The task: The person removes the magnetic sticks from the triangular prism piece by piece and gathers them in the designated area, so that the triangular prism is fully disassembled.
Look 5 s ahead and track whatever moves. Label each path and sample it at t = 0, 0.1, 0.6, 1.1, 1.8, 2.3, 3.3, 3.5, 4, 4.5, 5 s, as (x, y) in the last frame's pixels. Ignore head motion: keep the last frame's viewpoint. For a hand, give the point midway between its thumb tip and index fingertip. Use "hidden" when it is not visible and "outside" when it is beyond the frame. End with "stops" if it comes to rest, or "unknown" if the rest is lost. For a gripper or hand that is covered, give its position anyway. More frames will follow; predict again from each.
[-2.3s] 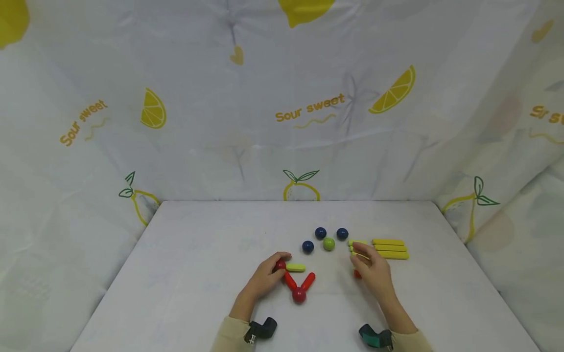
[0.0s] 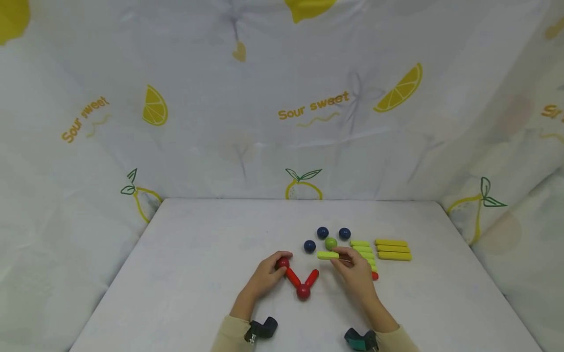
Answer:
light green magnetic stick: (328, 255) (339, 257) (369, 282) stops
red magnetic stick: (312, 278) (312, 278) (312, 278) (312, 278) (312, 278) (312, 278) (313, 278) (314, 279) (313, 278) (318, 270) (344, 270)
red magnetic ball: (303, 291) (303, 291) (303, 291) (303, 291) (303, 291) (303, 291) (303, 291) (303, 291) (303, 291) (308, 288) (310, 272)
right hand: (339, 256) (350, 258) (379, 279) (383, 284) (381, 279) (337, 271) (319, 276) (320, 278) (321, 278) (325, 270) (354, 270)

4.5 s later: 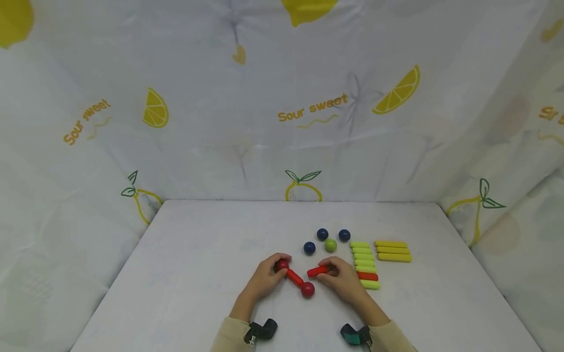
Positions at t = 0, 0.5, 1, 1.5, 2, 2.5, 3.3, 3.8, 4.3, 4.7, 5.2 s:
red magnetic stick: (317, 271) (344, 271) (370, 292) stops
red magnetic ball: (308, 289) (310, 273) (311, 273) (311, 273) (311, 273) (311, 273) (311, 274) (313, 274) (324, 264) (325, 257) (327, 256)
right hand: (324, 272) (354, 271) (381, 294) (384, 295) (383, 285) (337, 269) (317, 275) (318, 274) (330, 264) (331, 257) (334, 258)

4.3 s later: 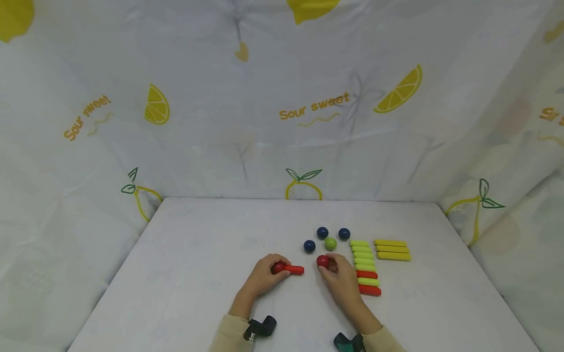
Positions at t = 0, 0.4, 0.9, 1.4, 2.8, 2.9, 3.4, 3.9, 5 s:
red magnetic stick: (294, 270) (295, 270) (295, 269) (297, 270) (309, 263) (309, 263) (339, 274) (371, 295) (372, 298)
right hand: (330, 263) (331, 255) (334, 256) (314, 269) (319, 267) (319, 266) (349, 275) (382, 298) (387, 301)

